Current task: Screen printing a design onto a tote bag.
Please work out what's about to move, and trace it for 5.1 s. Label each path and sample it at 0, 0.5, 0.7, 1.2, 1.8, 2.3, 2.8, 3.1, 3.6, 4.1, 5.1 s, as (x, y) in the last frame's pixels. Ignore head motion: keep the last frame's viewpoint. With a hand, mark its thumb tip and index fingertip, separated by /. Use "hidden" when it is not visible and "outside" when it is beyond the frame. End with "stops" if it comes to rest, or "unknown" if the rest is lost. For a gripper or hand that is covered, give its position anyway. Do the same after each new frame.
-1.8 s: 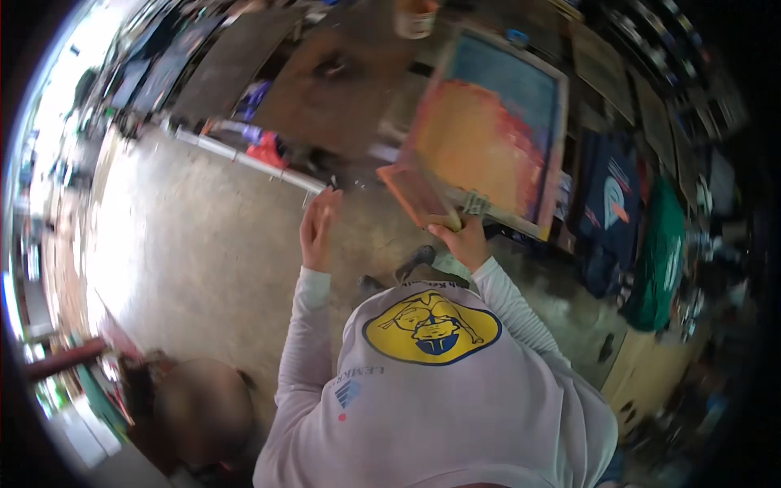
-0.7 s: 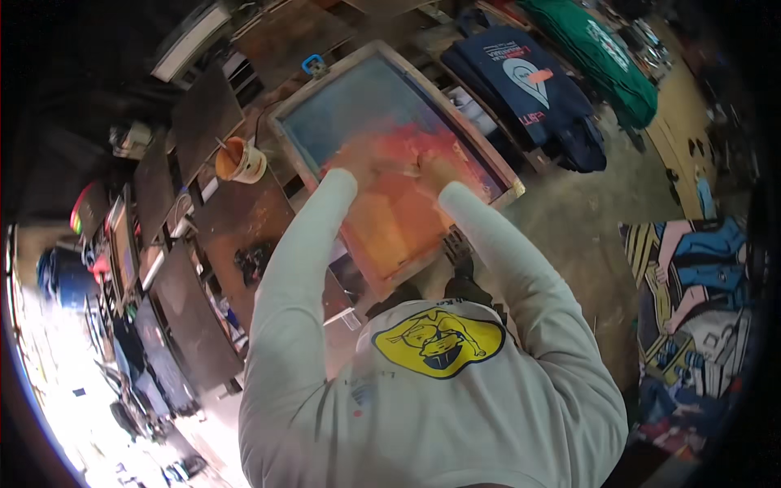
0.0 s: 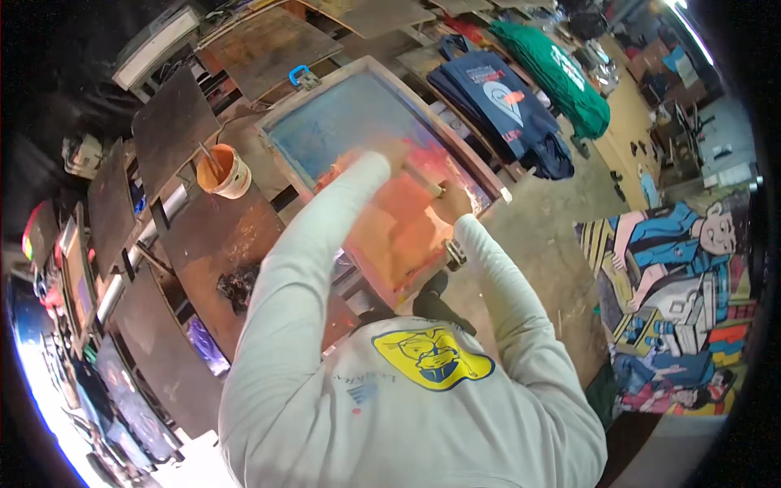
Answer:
wooden squeegee: (421, 183) (380, 214) (396, 245) (383, 202) (379, 214) (400, 232) (388, 217) (413, 246) (404, 236) (406, 237) (416, 250)
left hand: (398, 171)/(401, 163) (355, 206)/(359, 192) (370, 252)/(364, 236) (381, 223)/(354, 215) (384, 230)/(360, 226) (387, 253)/(369, 245) (389, 236)/(366, 228) (404, 263)/(387, 258) (397, 250)/(379, 250) (400, 253)/(382, 251) (408, 262)/(389, 257)
right hand: (436, 203)/(440, 192) (403, 224)/(407, 214) (418, 247)/(420, 235) (404, 200)/(402, 194) (403, 206)/(400, 197) (422, 221)/(416, 212) (409, 207)/(406, 198) (434, 233)/(426, 226) (424, 220)/(418, 216) (427, 223)/(420, 218) (436, 234)/(429, 227)

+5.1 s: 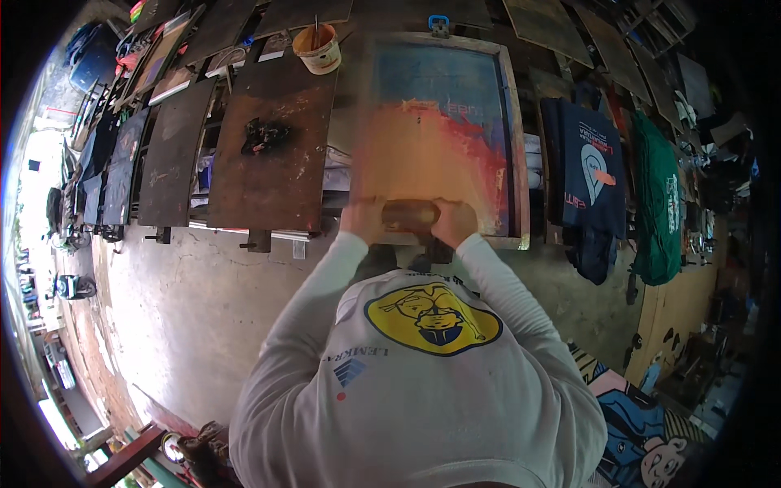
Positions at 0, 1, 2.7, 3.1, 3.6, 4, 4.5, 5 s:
wooden squeegee: (409, 216) (415, 202) (412, 159) (415, 190) (415, 180) (406, 217) (404, 135) (405, 220)
left hand: (394, 220)/(384, 204) (392, 208)/(385, 191) (397, 173)/(382, 156) (391, 196)/(385, 180) (397, 193)/(386, 181) (386, 224)/(380, 208) (383, 143)/(370, 133) (387, 225)/(380, 205)
right hand: (435, 216)/(435, 206) (441, 202)/(439, 190) (438, 169)/(438, 166) (437, 193)/(436, 184) (444, 190)/(443, 185) (436, 222)/(432, 208) (432, 142)/(431, 137) (434, 221)/(433, 212)

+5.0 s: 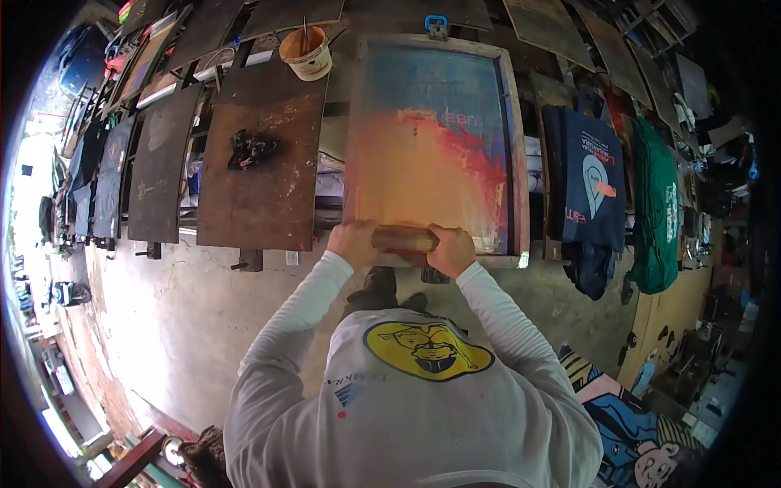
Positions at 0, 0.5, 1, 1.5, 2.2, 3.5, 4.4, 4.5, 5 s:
wooden squeegee: (403, 240) (410, 134) (406, 219) (414, 120) (403, 212) (453, 204) (490, 207) (463, 205) (428, 193)
left hand: (384, 244)/(377, 224) (397, 143)/(385, 125) (386, 225)/(380, 205) (399, 130)/(389, 117) (382, 219)/(377, 201) (439, 196)/(435, 180) (476, 196)/(489, 183) (455, 192)/(467, 180) (416, 182)/(424, 165)
right hand: (432, 241)/(431, 231) (436, 140)/(444, 134) (434, 224)/(437, 212) (440, 135)/(443, 130) (432, 222)/(436, 210) (466, 224)/(474, 222) (475, 228)/(485, 247) (453, 226)/(465, 245) (422, 214)/(433, 230)

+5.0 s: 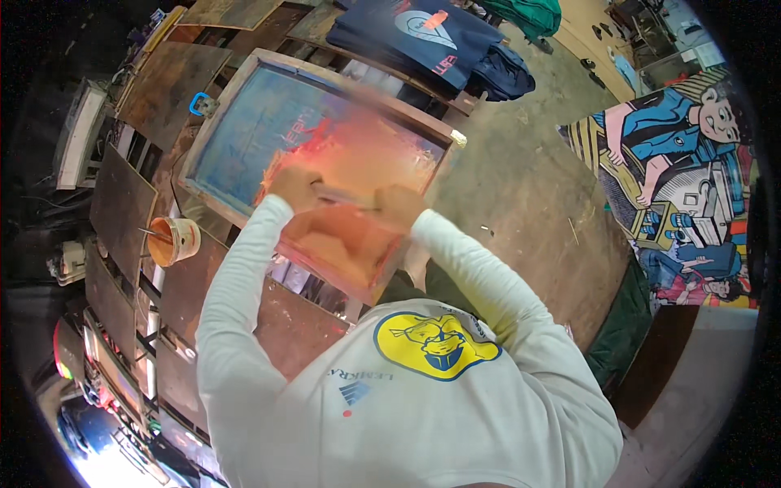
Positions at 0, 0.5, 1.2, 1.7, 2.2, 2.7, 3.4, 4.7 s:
wooden squeegee: (345, 198) (397, 155) (378, 155) (383, 172) (364, 172) (389, 172) (383, 177) (339, 226)
left hand: (330, 203)/(317, 187) (383, 165)/(373, 144) (370, 168)/(353, 152) (370, 181)/(360, 165) (362, 180)/(348, 163) (380, 184)/(368, 168) (376, 186)/(359, 174) (331, 231)/(320, 218)
right hand: (361, 215)/(381, 210) (416, 182)/(426, 177) (403, 168)/(408, 159) (402, 189)/(405, 182) (398, 187)/(400, 178) (410, 192)/(417, 182) (405, 188)/(408, 176) (364, 237)/(366, 227)

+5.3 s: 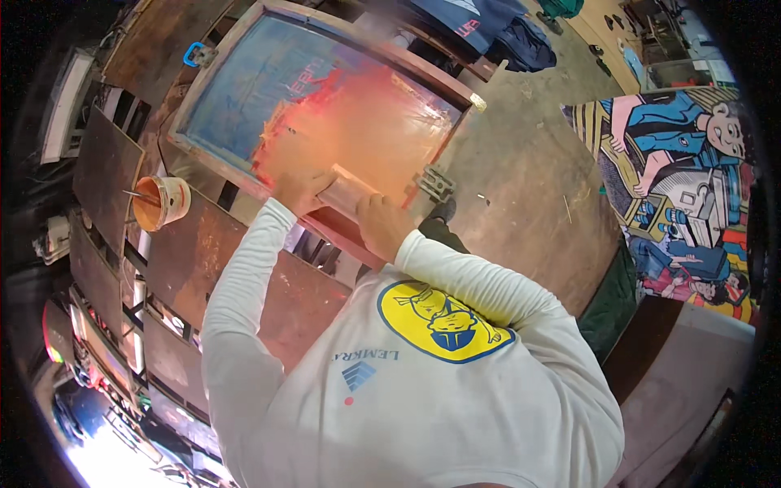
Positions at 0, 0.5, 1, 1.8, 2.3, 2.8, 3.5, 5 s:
wooden squeegee: (345, 196) (375, 159) (352, 181) (369, 154) (356, 168) (380, 146) (344, 174) (382, 214)
left hand: (332, 196)/(333, 177) (354, 141)/(372, 127) (333, 170)/(335, 157) (347, 147)/(350, 134) (346, 142)/(351, 135) (361, 127)/(367, 118) (334, 166)/(330, 148) (380, 228)/(353, 218)
right hand: (369, 221)/(370, 209) (391, 181)/(397, 169) (371, 212)/(378, 199) (384, 193)/(390, 180) (369, 203)/(378, 191) (393, 180)/(399, 169) (363, 201)/(372, 195) (406, 194)/(393, 186)

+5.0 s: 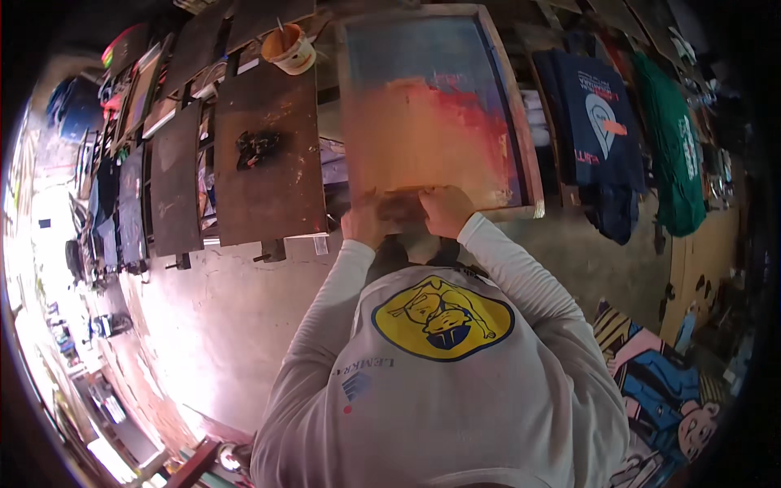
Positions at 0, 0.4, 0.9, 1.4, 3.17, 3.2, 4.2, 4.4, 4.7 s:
wooden squeegee: (402, 207) (406, 193) (403, 152) (406, 160) (410, 111) (410, 109) (413, 189) (412, 183) (396, 107)
left hand: (390, 215)/(382, 189) (393, 199)/(392, 180) (397, 170)/(396, 141) (395, 178)/(394, 151) (394, 111)/(397, 106) (395, 108)/(397, 104) (404, 195)/(399, 180) (404, 186)/(398, 169) (391, 116)/(384, 104)
right hand: (430, 213)/(427, 199) (421, 197)/(424, 182) (418, 169)/(410, 145) (416, 178)/(414, 152) (427, 119)/(423, 112) (425, 118)/(421, 110) (424, 192)/(427, 178) (423, 181)/(426, 169) (413, 111)/(411, 104)

